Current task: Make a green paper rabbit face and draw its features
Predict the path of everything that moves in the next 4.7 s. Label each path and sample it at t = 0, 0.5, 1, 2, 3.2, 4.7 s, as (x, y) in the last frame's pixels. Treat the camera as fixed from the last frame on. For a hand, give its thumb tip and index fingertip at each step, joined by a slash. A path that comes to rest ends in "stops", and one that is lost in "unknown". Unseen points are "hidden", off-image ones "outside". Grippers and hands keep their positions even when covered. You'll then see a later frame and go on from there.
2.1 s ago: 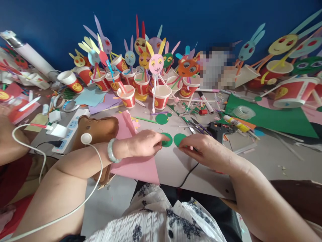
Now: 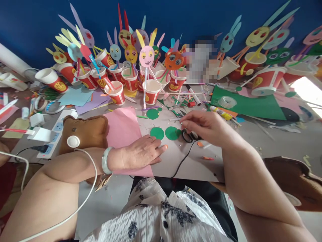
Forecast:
small orange paper cutout: (200, 144) (200, 144) (200, 144) (198, 145) (167, 146) (169, 147)
right hand: (181, 123)/(180, 126) (203, 141)/(200, 141) outside (199, 142)/(197, 145) (173, 144)/(167, 146) (173, 152)/(170, 150)

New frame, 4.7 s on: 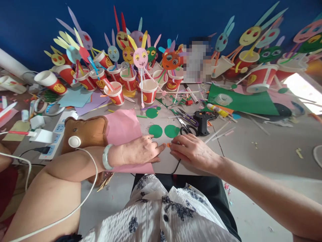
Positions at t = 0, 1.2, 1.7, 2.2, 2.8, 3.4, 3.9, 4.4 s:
yellow glue bottle with white tip: (218, 110) (218, 110) (218, 110) (215, 108) (229, 94) (171, 115) (167, 117) (166, 121)
left hand: (158, 158)/(166, 146) (159, 161)/(166, 145) (160, 167)/(166, 146) stops
right hand: (173, 149)/(170, 147) (171, 152)/(171, 140) (239, 68)/(237, 67) (214, 108)/(219, 111) (227, 101)/(233, 93) (171, 105)/(166, 117) (163, 118)/(165, 118) (160, 125)/(162, 121)

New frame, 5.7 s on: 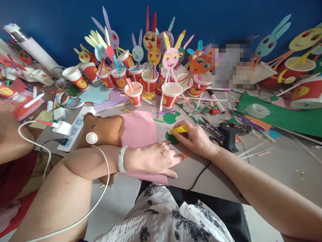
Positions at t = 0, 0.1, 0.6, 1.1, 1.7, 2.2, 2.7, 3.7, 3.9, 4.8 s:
yellow glue bottle with white tip: (178, 130) (179, 130) (178, 133) (178, 132) (199, 119) (199, 119) (185, 127) (188, 125) (188, 125) (193, 123)
right hand: (172, 132)/(174, 129) (172, 133)/(174, 130) (172, 134)/(173, 132) (172, 134)/(174, 132) (190, 117)/(194, 120) (191, 117)/(192, 117) (179, 135)/(177, 126) (183, 133)/(180, 123) (183, 133)/(180, 123) (183, 131)/(184, 119)

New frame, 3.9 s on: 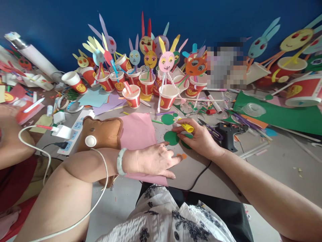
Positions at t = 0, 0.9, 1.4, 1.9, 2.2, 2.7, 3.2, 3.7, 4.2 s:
green paper circle (rabbit face): (171, 138) (174, 139) (180, 138) (182, 130) (178, 129) (177, 131) (179, 128) (174, 134) (172, 140)
yellow glue bottle with white tip: (185, 126) (190, 124) (200, 162) (209, 140) (199, 127) (196, 122) (206, 117) (190, 123) (181, 129)
right hand: (180, 134)/(177, 123) (180, 132)/(181, 120) (184, 163)/(188, 166) (190, 141)/(189, 145) (184, 132)/(184, 126) (184, 129)/(187, 118) (188, 125)/(198, 113) (182, 130)/(183, 119) (178, 136)/(171, 126)

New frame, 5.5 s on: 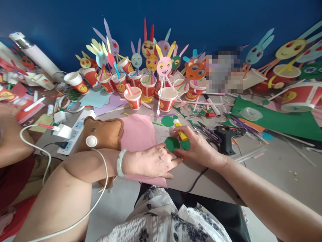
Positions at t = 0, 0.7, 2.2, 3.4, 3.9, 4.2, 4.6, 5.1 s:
yellow glue bottle with white tip: (181, 130) (186, 131) (183, 139) (182, 139) (182, 139) (190, 133) (184, 138) (184, 134)
right hand: (177, 148)/(173, 131) (179, 139)/(175, 127) (180, 139)/(179, 139) (177, 139)/(178, 139) (178, 139)/(178, 139) (184, 132)/(184, 132) (181, 139)/(180, 138) (180, 134)/(179, 132)

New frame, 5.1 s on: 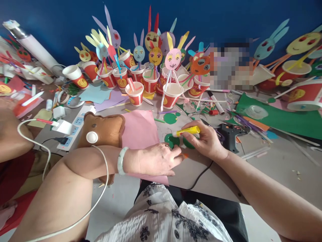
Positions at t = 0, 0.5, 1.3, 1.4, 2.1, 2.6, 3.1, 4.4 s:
yellow glue bottle with white tip: (187, 132) (179, 136) (186, 133) (192, 129) (255, 96) (228, 106) (230, 114) (228, 117)
small orange paper cutout: (186, 156) (186, 156) (186, 156) (186, 156) (186, 156) (186, 156) (186, 156) (186, 140)
right hand: (182, 131)/(182, 130) (175, 137)/(174, 135) (182, 134)/(182, 134) (187, 129)/(187, 127) (234, 102)/(243, 93) (220, 109)/(227, 106) (219, 112)/(226, 107) (187, 137)/(189, 140)

